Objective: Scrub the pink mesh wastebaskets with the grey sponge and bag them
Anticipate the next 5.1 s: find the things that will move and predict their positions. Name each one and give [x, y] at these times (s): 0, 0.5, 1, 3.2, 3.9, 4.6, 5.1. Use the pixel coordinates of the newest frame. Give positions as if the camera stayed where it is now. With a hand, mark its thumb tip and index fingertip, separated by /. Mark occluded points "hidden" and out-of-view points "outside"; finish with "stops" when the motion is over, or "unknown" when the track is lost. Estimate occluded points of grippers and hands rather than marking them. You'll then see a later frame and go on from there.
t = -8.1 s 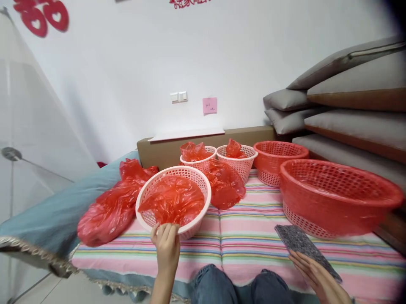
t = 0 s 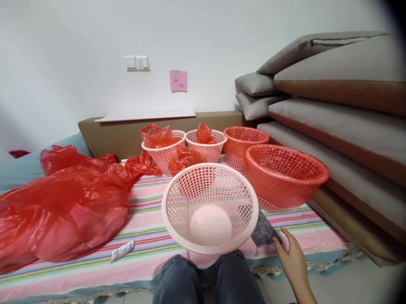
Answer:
pink mesh wastebasket: [210, 211] [210, 211] hidden [241, 270] [242, 279] [240, 255] [242, 251]
grey sponge: [263, 230] [268, 232] [284, 246] hidden [215, 260] [223, 298] [215, 247]
right hand: [274, 236]/[279, 228] [263, 230]/[268, 230] [294, 247]/[293, 242] unknown

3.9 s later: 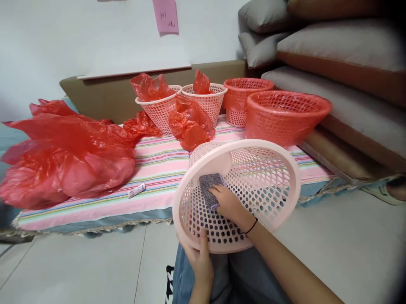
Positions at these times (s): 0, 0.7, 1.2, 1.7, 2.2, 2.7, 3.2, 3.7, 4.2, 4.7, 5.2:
pink mesh wastebasket: [233, 194] [233, 181] stops
grey sponge: [213, 191] [219, 210] [212, 181] [212, 185] [212, 188] [224, 217] [224, 215] [224, 214] [225, 200] [210, 177] [220, 219]
left hand: [201, 229]/[184, 220] [202, 213]/[195, 205] [206, 211]/[195, 201] [204, 211]/[195, 202] [204, 209]/[194, 201] [202, 213]/[196, 205] [206, 209]/[197, 201] [207, 209]/[199, 200] [203, 212]/[195, 201] [200, 212]/[193, 203] [201, 214]/[198, 207]
right hand: [218, 204]/[208, 188] [234, 226]/[212, 208] [214, 190]/[208, 174] unknown

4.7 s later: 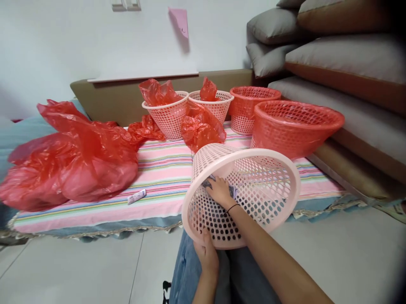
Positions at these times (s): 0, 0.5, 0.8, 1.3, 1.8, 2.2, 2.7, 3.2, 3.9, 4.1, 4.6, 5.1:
pink mesh wastebasket: [238, 194] [241, 192] [240, 192] [240, 196] [243, 192] [243, 195] [244, 194] [246, 194] [245, 195] [248, 193] [246, 195] [241, 195]
grey sponge: [214, 186] [225, 234] [227, 183] [221, 198] [247, 235] [220, 182] [229, 227] [225, 193] [233, 235] [235, 228] [220, 192] [218, 194]
right hand: [208, 187]/[206, 181] [233, 241]/[217, 225] [221, 180]/[217, 172] [218, 206]/[213, 196] [250, 251]/[236, 227] [214, 182]/[210, 175] [224, 228]/[220, 215] [218, 180]/[221, 173] [222, 221]/[220, 207] [224, 216]/[225, 200] [211, 187]/[215, 176] [211, 192]/[210, 182]

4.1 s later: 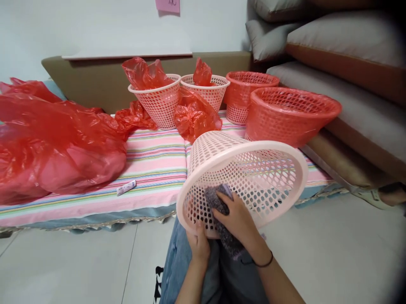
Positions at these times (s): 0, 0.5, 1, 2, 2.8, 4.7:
pink mesh wastebasket: [238, 183] [236, 186] [231, 186] [241, 182] [232, 184] [240, 191]
grey sponge: [224, 218] [211, 182] [209, 184] [223, 218] [211, 172] hidden
left hand: [197, 218]/[187, 203] [197, 217]/[187, 202] [194, 217]/[184, 202] [196, 216]/[192, 204] [194, 215]/[188, 202] [275, 141]/[240, 156]
right hand: [214, 207]/[215, 190] [202, 178]/[206, 167] [202, 183]/[201, 173] [235, 241]/[214, 219] [215, 180]/[208, 166] unknown

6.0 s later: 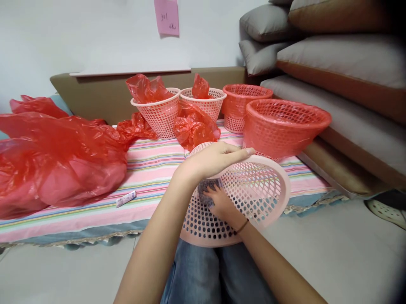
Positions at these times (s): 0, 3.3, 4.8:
left hand: [259, 150]/[233, 166] [217, 166]/[245, 158] [213, 165]/[242, 157]

